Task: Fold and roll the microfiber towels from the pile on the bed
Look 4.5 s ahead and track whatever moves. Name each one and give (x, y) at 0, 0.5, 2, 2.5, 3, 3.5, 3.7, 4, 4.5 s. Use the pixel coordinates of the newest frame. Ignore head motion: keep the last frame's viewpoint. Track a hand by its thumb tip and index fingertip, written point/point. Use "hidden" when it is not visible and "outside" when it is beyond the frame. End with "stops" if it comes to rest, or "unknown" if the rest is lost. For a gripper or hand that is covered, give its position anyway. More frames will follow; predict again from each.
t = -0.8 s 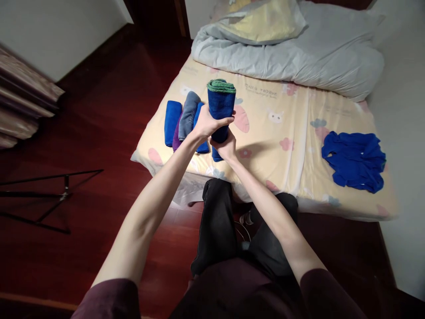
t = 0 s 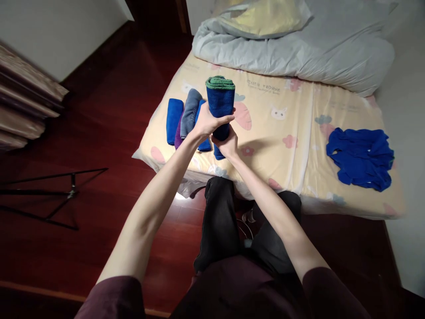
blue towel with green trim: (220, 105) (219, 106) (205, 131) stops
plain blue microfiber towel: hidden hidden (373, 153) (372, 155) outside hidden hidden hidden (351, 318)
left hand: (234, 117)/(227, 104) (230, 124)/(215, 95) unknown
right hand: (208, 133)/(218, 128) (208, 140)/(228, 120) (345, 167)/(347, 159) (363, 160)/(363, 153) outside unknown

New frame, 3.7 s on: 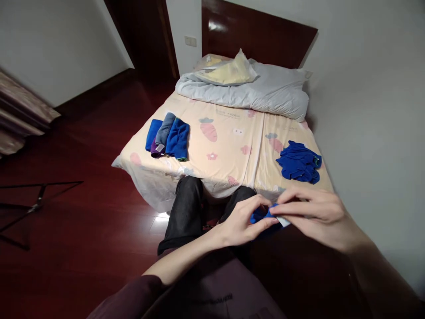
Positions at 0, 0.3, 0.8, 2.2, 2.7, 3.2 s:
plain blue microfiber towel: (267, 215) (249, 233) (230, 208) (209, 184) (220, 186) (241, 152)
left hand: (280, 224)/(273, 210) (248, 243)/(237, 233) (169, 221)/(159, 221) (107, 166)/(108, 164) (125, 163)/(128, 164) (174, 110)/(171, 117)
right hand: (280, 208)/(268, 214) (272, 221)/(255, 217) unknown

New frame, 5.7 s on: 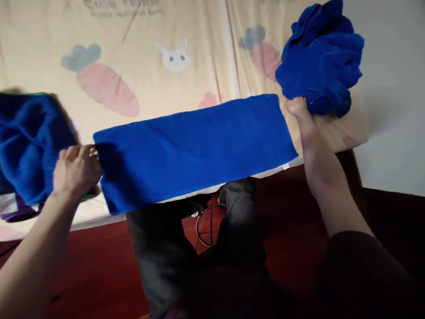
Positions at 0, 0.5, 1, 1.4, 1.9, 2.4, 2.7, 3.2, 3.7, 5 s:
plain blue microfiber towel: (199, 152) (199, 152) (196, 145) (192, 145) (192, 151) (192, 151) (192, 151) (192, 151) (192, 151) (194, 148)
left hand: (98, 156)/(97, 147) (98, 134)/(94, 133) (92, 115)/(81, 116) (118, 129)/(100, 117) (135, 192)/(120, 176) (152, 215)/(140, 201) (151, 216)/(138, 203) (148, 217)/(135, 204) (147, 218)/(135, 205) (175, 159)/(182, 147)

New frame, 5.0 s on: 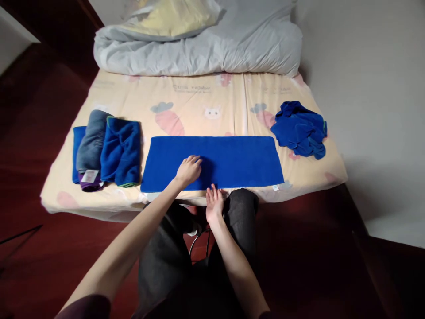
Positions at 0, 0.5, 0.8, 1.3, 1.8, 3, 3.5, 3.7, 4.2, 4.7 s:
plain blue microfiber towel: (214, 162) (215, 163) (213, 162) (218, 161) (217, 156) (180, 232) (191, 130) (187, 127) (198, 167) (199, 167)
left hand: (199, 168)/(204, 162) (218, 140)/(220, 137) (220, 137)/(219, 136) (219, 129)/(220, 125) (207, 83)/(207, 83) (23, 216)/(60, 186) (103, 103)/(99, 94) (110, 132)/(109, 119) (172, 195)/(167, 191) unknown
right hand: (219, 190)/(216, 187) (217, 191)/(214, 187) (218, 191)/(215, 187) (222, 192)/(218, 191) (259, 186)/(254, 184) (279, 230)/(282, 196) (245, 108)/(256, 102) (241, 136)/(253, 120) (223, 192)/(231, 188) (227, 193)/(235, 190)

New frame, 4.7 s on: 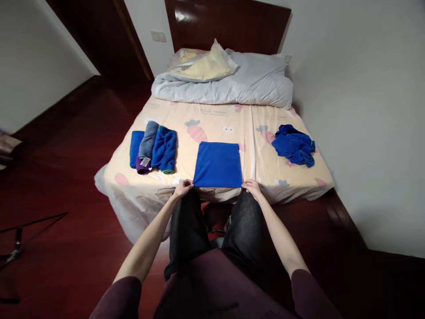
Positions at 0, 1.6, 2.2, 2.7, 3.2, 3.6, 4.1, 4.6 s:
right hand: (239, 184)/(245, 184) (236, 144)/(238, 146) (235, 143)/(237, 144) (225, 145)/(226, 140) (234, 164)/(235, 157) (244, 184)/(241, 177) stops

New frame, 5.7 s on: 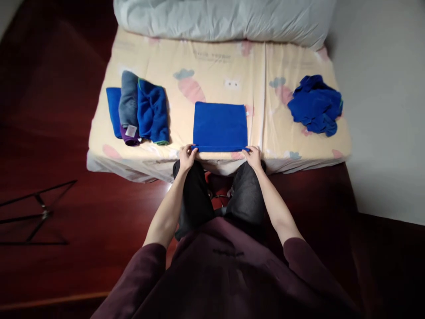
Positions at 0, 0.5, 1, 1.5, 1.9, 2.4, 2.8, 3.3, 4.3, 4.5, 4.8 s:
plain blue microfiber towel: (220, 127) (220, 126) (218, 134) (218, 134) (218, 134) (219, 134) (218, 134) (219, 134) (218, 133) (218, 134) (217, 137)

